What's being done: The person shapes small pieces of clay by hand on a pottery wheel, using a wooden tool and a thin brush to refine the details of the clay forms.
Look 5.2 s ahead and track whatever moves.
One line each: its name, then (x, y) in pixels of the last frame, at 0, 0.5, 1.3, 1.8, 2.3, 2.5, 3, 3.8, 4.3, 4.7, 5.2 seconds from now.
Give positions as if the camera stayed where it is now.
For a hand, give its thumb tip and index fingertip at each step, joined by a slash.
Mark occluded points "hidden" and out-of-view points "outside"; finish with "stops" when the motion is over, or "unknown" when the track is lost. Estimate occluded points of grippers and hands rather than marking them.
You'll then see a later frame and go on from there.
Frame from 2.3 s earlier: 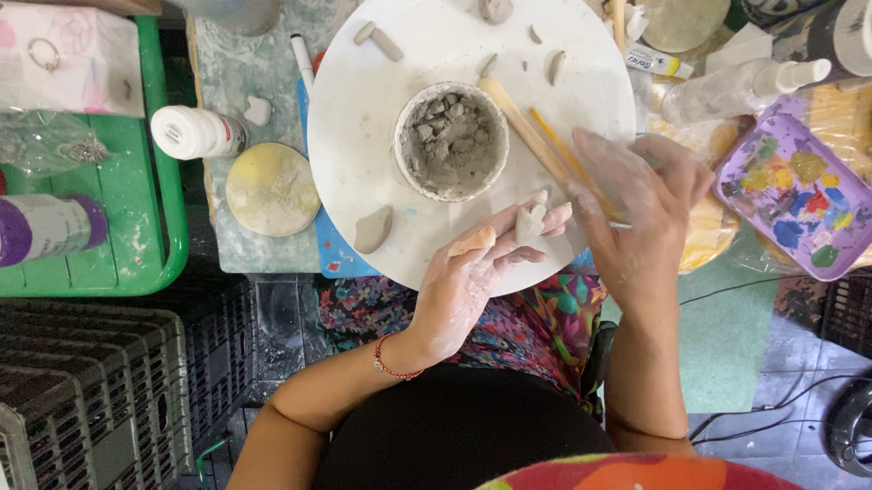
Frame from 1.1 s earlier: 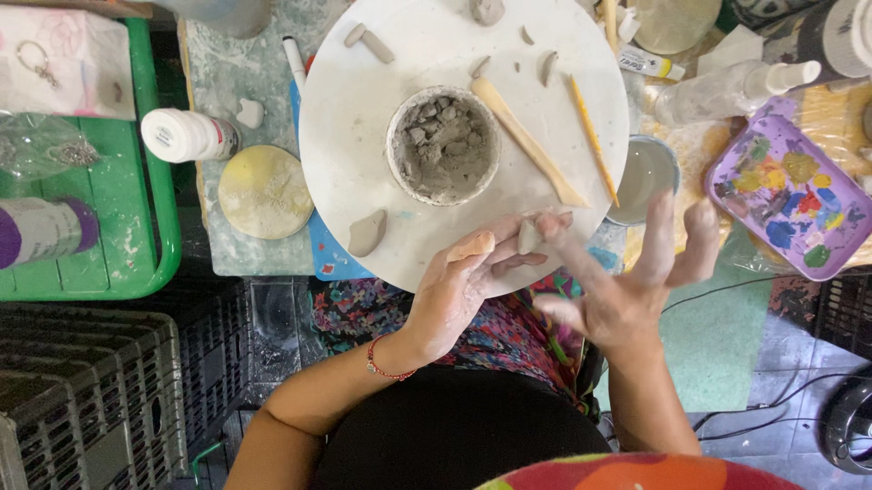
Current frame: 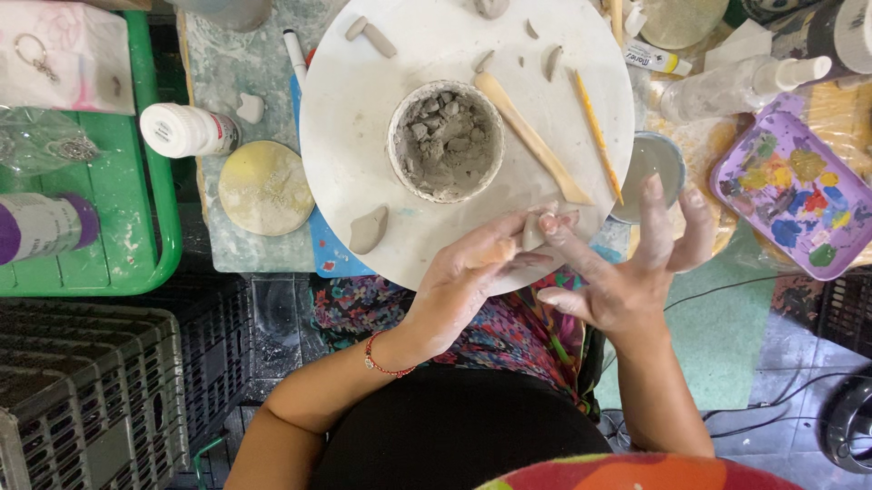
hand-shaped grey clay piece: (534, 230) (552, 254) (556, 280) (560, 287) (561, 287) (561, 290) (565, 275) (563, 254) (558, 258) (572, 282) (574, 284)
left hand: (506, 248)/(538, 213) (533, 271)/(559, 227) (535, 286)/(555, 269) (538, 285)/(560, 273) (541, 286)/(562, 278) (540, 293)/(561, 281) (540, 274)/(550, 257) (537, 261)/(548, 205) (532, 262)/(543, 210) (545, 283)/(560, 233) (551, 293)/(561, 232)
right hand: (533, 293)/(555, 223) (544, 283)/(567, 229) (554, 311)/(569, 273) (560, 325)/(576, 276) (559, 319)/(574, 287) (559, 329)/(559, 300) (575, 331)/(594, 281) (565, 350)/(564, 276) (607, 323)/(606, 265) (573, 300)/(598, 274) (580, 294)/(594, 264)

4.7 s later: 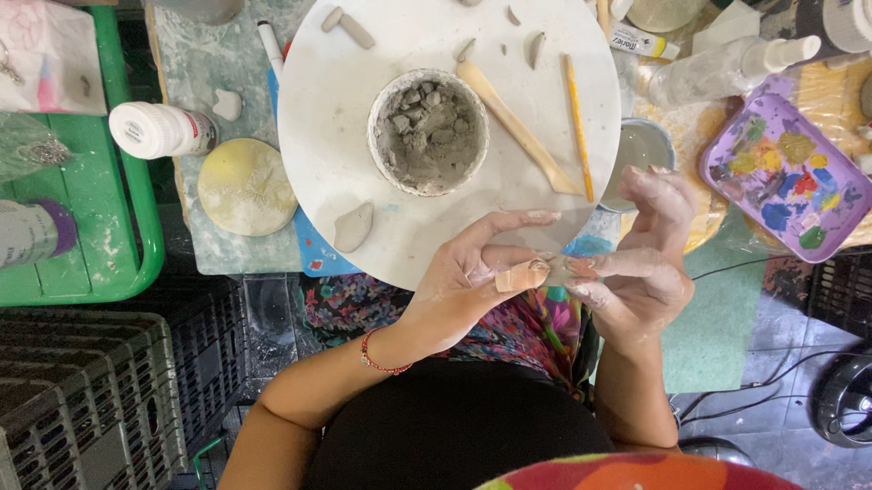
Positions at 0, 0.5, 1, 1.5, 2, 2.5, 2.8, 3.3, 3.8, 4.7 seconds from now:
hand-shaped grey clay piece: (560, 271) (563, 273) (557, 259) (501, 250) (489, 234) (499, 245) (522, 206) (615, 46) hidden hidden
left hand: (533, 274)/(548, 222) (539, 283)/(548, 221) (531, 273)/(531, 210) (497, 272)/(516, 226) (488, 260)/(490, 204) (487, 282)/(503, 209) (494, 234)/(498, 192) (486, 104)/outside unknown
right hand: (562, 290)/(586, 263) (568, 283)/(582, 252) (577, 282)/(597, 232) (577, 278)/(588, 251) (498, 287)/(515, 237) (532, 316)/(519, 258) (576, 275)/(559, 219) (600, 122)/(615, 135) unknown

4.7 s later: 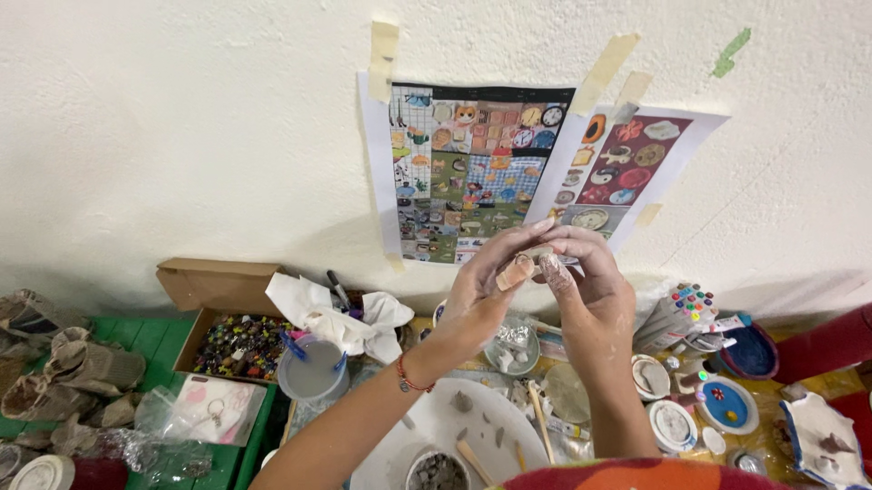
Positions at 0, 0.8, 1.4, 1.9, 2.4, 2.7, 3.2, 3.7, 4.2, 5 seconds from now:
hand-shaped grey clay piece: (542, 259) (539, 254) (539, 258) (539, 256) (547, 268) (562, 335) (542, 467) outside stops
tiny grey clay bit: (502, 425) (502, 425) (502, 425) (502, 425) (502, 425) (502, 425) (502, 425) (502, 425) (502, 425) (472, 363)
left hand: (533, 263)/(548, 223) (523, 253)/(551, 233) (528, 261)/(560, 249) (532, 269)/(550, 244) (531, 270)/(552, 252) (508, 296)/(521, 266) (476, 465)/(475, 430) outside/(460, 459) outside (436, 476)/(432, 448)
right hand: (549, 268)/(547, 250) (538, 264)/(558, 247) (539, 273)/(559, 250) (547, 271)/(545, 261) (564, 279)/(556, 268) (576, 339)/(572, 330) (556, 480)/(556, 467) outside/(537, 476) (547, 429)/(547, 418) (518, 416)/(516, 405)

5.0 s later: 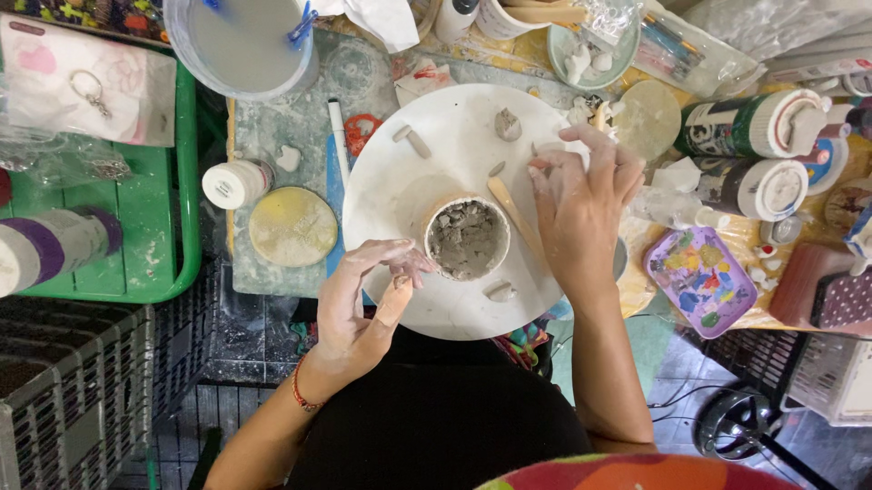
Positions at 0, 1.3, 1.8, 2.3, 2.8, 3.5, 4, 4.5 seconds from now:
round white pottery wheel: (470, 211) (470, 211) (470, 211) (470, 211) (470, 211) (482, 214) (487, 212) (489, 210)
rough grey clay lump: (507, 125) (507, 125) (507, 125) (507, 125) (517, 125) (535, 244) (530, 255) (519, 265)
tiny grey clay bit: (535, 154) (515, 270) (525, 278) hidden hidden hidden hidden hidden
left hand: (406, 279)/(403, 246) (468, 181)/(564, 160) (508, 204)/(591, 183) (506, 217)/(577, 222) (311, 212)/(355, 216) (440, 185)/(395, 119) (447, 128)/(405, 58) (391, 212)/(356, 186)
right hand: (535, 178)/(541, 166) (512, 267)/(517, 261) (521, 265)/(537, 268) (505, 335)/(514, 294) (516, 153)/(528, 114) (539, 260)/(553, 239) (531, 274)/(546, 250) (515, 285)/(529, 260)

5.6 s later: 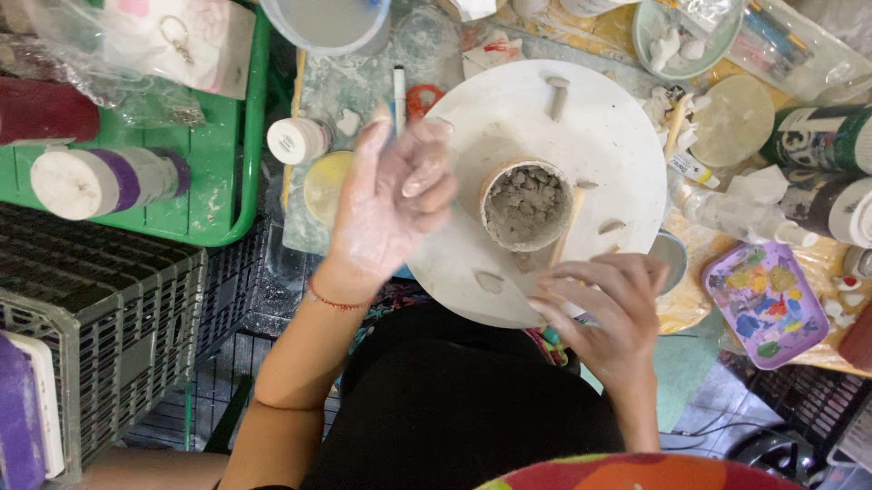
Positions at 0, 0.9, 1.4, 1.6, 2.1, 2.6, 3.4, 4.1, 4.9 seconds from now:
left hand: (373, 109)/(443, 140) (429, 222)/(545, 186) (362, 309)/(424, 250) (367, 312)/(421, 258) (402, 292)/(440, 238) (421, 265)/(439, 211) (427, 229)/(447, 181) (581, 227)/(667, 224) (592, 240)/(685, 259)
right hand: (530, 299)/(545, 279) (566, 290)/(580, 298) (565, 359)/(575, 355) (571, 357)/(577, 355) (616, 320)/(623, 321) (662, 291)/(671, 293) (638, 266)/(651, 264) (586, 328)/(641, 340) (584, 330)/(620, 326)

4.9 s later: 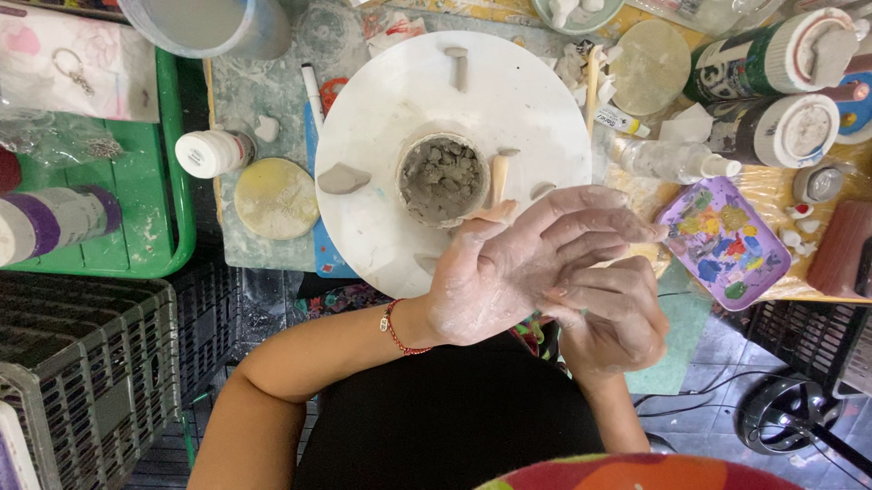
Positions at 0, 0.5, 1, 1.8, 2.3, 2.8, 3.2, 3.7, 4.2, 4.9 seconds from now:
tiny grey clay bit: (545, 298) (534, 291) (527, 287) (515, 273) (567, 280) (628, 288) (630, 271) (616, 273) (602, 276) (586, 298)
left hand: (496, 205)/(604, 207) (494, 197)/(612, 206) (526, 218)/(614, 224) (463, 172)/(596, 196) (518, 209)/(606, 211) (528, 225)/(590, 239) (516, 215)/(583, 235) (499, 215)/(559, 217) (482, 214)/(548, 210) (487, 208)/(552, 207)
right hand: (526, 300)/(561, 289) (524, 292)/(551, 290) (521, 289)/(549, 281) (507, 289)/(540, 274) (553, 281)/(569, 273) (646, 297)/(611, 275) (646, 279)/(620, 281) (629, 282)/(598, 273) (600, 276)/(596, 268) (589, 293)/(592, 285)

